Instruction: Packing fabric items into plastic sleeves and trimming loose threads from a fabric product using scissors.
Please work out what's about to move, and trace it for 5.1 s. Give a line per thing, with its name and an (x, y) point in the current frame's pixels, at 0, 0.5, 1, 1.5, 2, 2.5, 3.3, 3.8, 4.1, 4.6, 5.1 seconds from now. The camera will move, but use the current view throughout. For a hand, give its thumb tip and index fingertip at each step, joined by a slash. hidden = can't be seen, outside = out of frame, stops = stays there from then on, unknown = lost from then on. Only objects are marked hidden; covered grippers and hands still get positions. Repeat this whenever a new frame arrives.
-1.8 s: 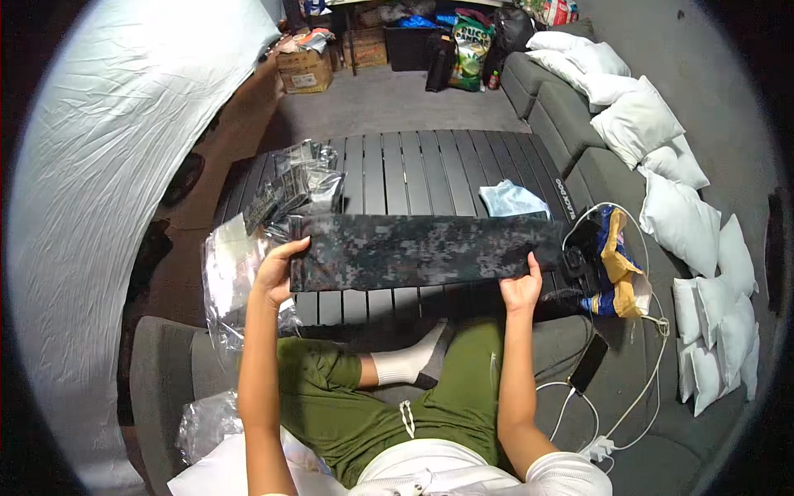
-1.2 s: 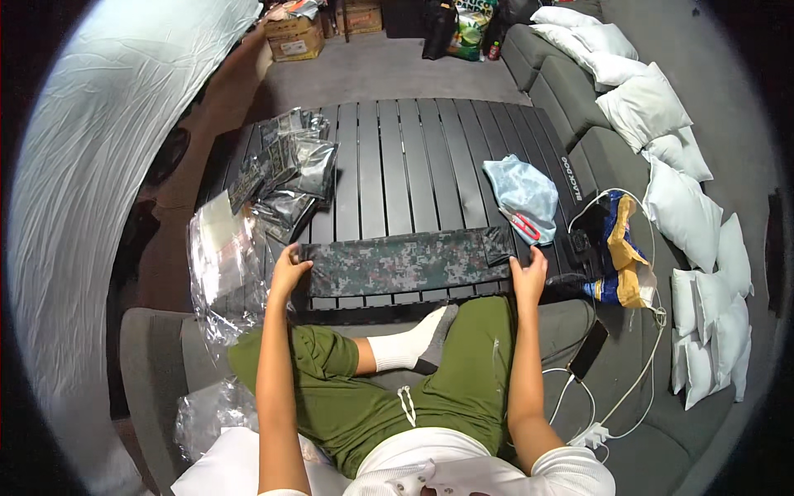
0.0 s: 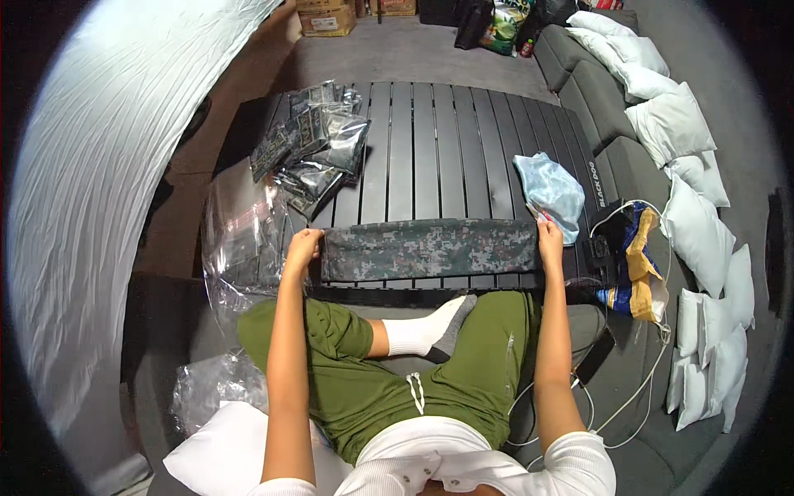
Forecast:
camouflage POLICE fabric arm sleeves: (431, 248) (424, 250) (428, 249) (430, 246) (425, 243) (427, 243) (438, 240) (403, 243) (394, 239) (379, 241) (383, 241)
left hand: (323, 230)/(321, 238) (316, 240)/(309, 236) (322, 232)/(315, 229) (329, 221)/(320, 220) (316, 215)/(310, 213) (322, 223)/(318, 218) (437, 249)/(434, 228) (462, 220)/(471, 224) (354, 218)/(365, 220) (328, 224)/(324, 222) (373, 233)/(357, 217)
right hand: (540, 219)/(538, 226) (531, 216)/(535, 225) (532, 220)/(537, 222) (533, 219)/(537, 224) (534, 220)/(539, 225) (538, 223)/(549, 221) (525, 249)/(536, 245) (473, 244)/(480, 230) (511, 260)/(512, 250) (499, 271)/(502, 264) (426, 230)/(422, 212)

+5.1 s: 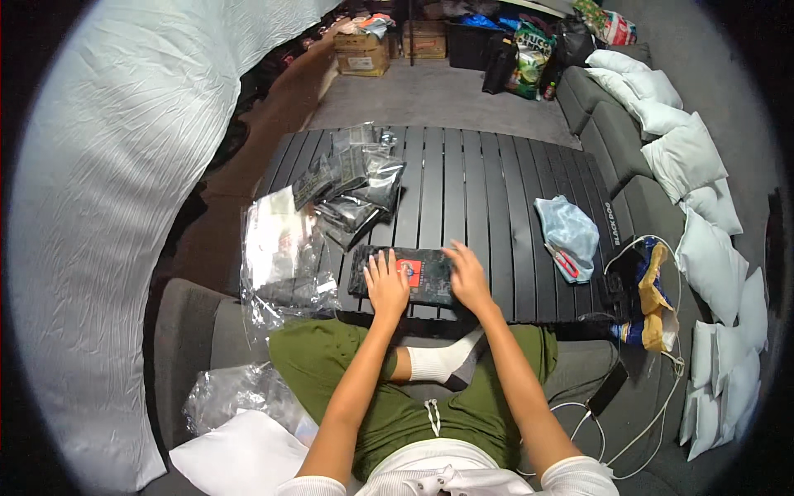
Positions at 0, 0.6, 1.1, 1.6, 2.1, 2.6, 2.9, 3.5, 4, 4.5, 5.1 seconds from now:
camouflage POLICE fabric arm sleeves: (412, 275) (438, 272) (437, 272) (440, 268) (436, 261) (439, 255) (437, 258) (444, 284) (446, 282) stops
left hand: (403, 267)/(389, 252) (453, 298)/(458, 269) (424, 324)/(445, 304) (416, 258)/(413, 270) (414, 242)/(409, 252) (428, 290)/(434, 265) (415, 282)/(423, 265) (418, 265)/(410, 251) (424, 311)/(426, 296) (419, 306)/(415, 295) (418, 295)/(412, 283)
right hand: (452, 267)/(449, 250) (470, 331)/(469, 297) (466, 327)/(461, 307) (458, 269)/(456, 268) (459, 251)/(464, 264) (453, 286)/(453, 266) (455, 285)/(450, 270) (471, 265)/(477, 255) (459, 312)/(465, 294) (462, 309)/(465, 298) (467, 296)/(472, 292)

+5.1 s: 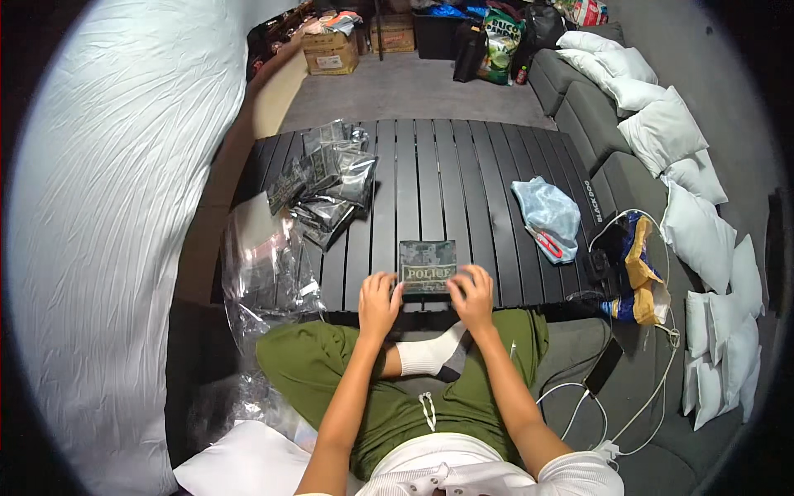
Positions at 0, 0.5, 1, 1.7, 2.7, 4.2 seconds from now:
left hand: (401, 288)/(394, 276) (415, 299)/(412, 254) (401, 290)/(390, 271) (285, 308)/(277, 289) (279, 260)/(276, 261) (346, 281)/(339, 269)
right hand: (451, 285)/(456, 280) (427, 294)/(439, 248) (414, 287)/(427, 251) (394, 289)/(389, 266) (284, 268)/(281, 245) (420, 249)/(417, 245)

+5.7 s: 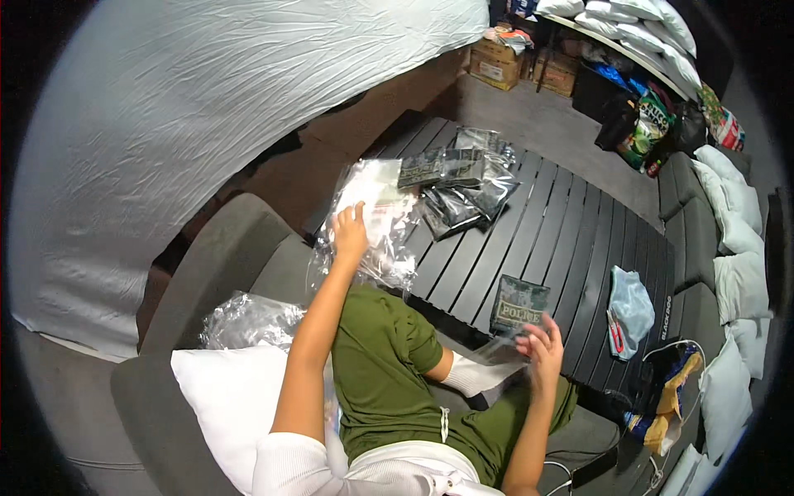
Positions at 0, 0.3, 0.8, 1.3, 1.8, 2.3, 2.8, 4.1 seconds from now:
single clear plastic sleeve: (506, 347) (429, 224) (420, 241) (419, 235) (431, 230) (512, 313) (497, 316) (489, 352)
large clear bag of plastic sleeves: (370, 227) (368, 228) (371, 225) (378, 227) (369, 228) (388, 235) (399, 227) (365, 380)
left hand: (353, 223)/(353, 197) (373, 263)/(371, 245) (383, 266)/(380, 247) (362, 213)/(347, 202) (366, 251)/(361, 241) (360, 220)/(359, 228) (342, 173)/(350, 179) (442, 316)/(454, 312)
right hand: (533, 336)/(547, 315) (439, 260)/(428, 237) (398, 261)/(414, 241) (399, 263)/(412, 243) (439, 262)/(440, 250) (524, 323)/(522, 314) (510, 312)/(506, 304) (525, 357)/(525, 333)

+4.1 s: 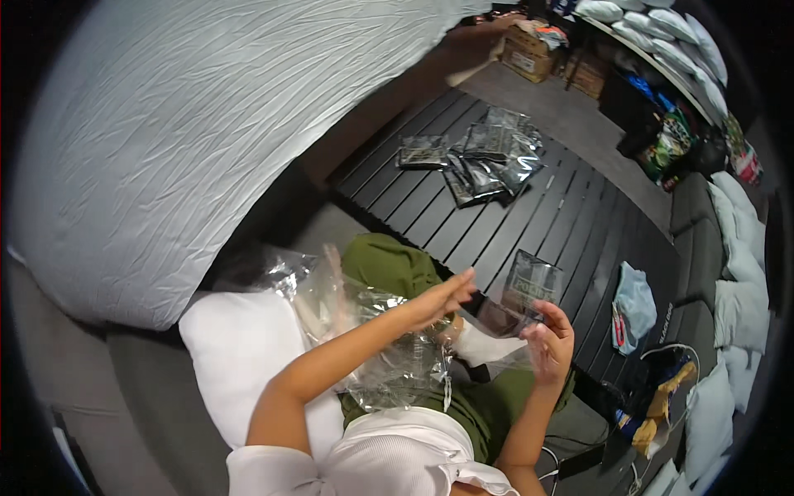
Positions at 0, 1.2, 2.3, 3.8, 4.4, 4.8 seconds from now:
single clear plastic sleeve: (506, 317) (548, 318) (539, 297) (537, 298) (521, 302) (525, 307)
left hand: (464, 275)/(473, 277) (507, 179)/(496, 153) (516, 300)/(517, 277) (514, 310)/(513, 303) (509, 312)/(515, 291) (497, 306)/(509, 302)
right hand: (540, 326)/(542, 303) (567, 332)/(569, 317) (544, 329)/(565, 316) (547, 317)/(554, 301) (508, 327)/(516, 310) (508, 331)/(514, 323)

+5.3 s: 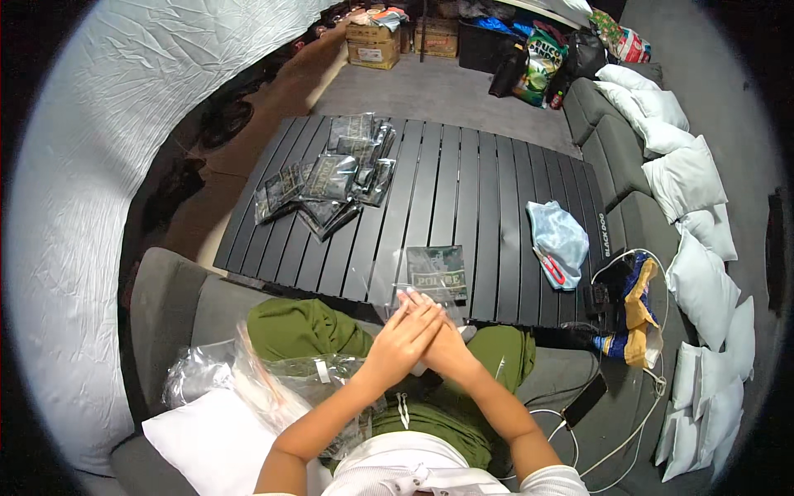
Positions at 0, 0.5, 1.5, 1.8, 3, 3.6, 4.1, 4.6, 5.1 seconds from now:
camouflage POLICE fabric arm sleeves: (437, 274) (437, 274) (442, 274) (440, 276) (457, 284) (464, 320) (468, 303) (474, 294) (456, 296)
single clear plastic sleeve: (399, 283) (422, 291) (419, 221) (408, 220) (421, 234) (427, 252) (436, 255) (439, 263) (437, 272)
left hand: (425, 339)/(439, 314) (432, 359)/(449, 338) (416, 247)/(427, 223) (420, 258)/(428, 236) (410, 262)/(420, 244) (433, 287)/(451, 269) (436, 293)/(458, 274) (441, 306)/(468, 281) (441, 325)/(468, 294)
right hand: (411, 332)/(404, 303) (406, 327)/(405, 293) (455, 298)/(453, 302) (435, 286)/(438, 290) (459, 295)/(462, 293) (484, 317)/(481, 314) (484, 299)/(472, 293) (490, 297)/(476, 285) (472, 303)/(463, 291)

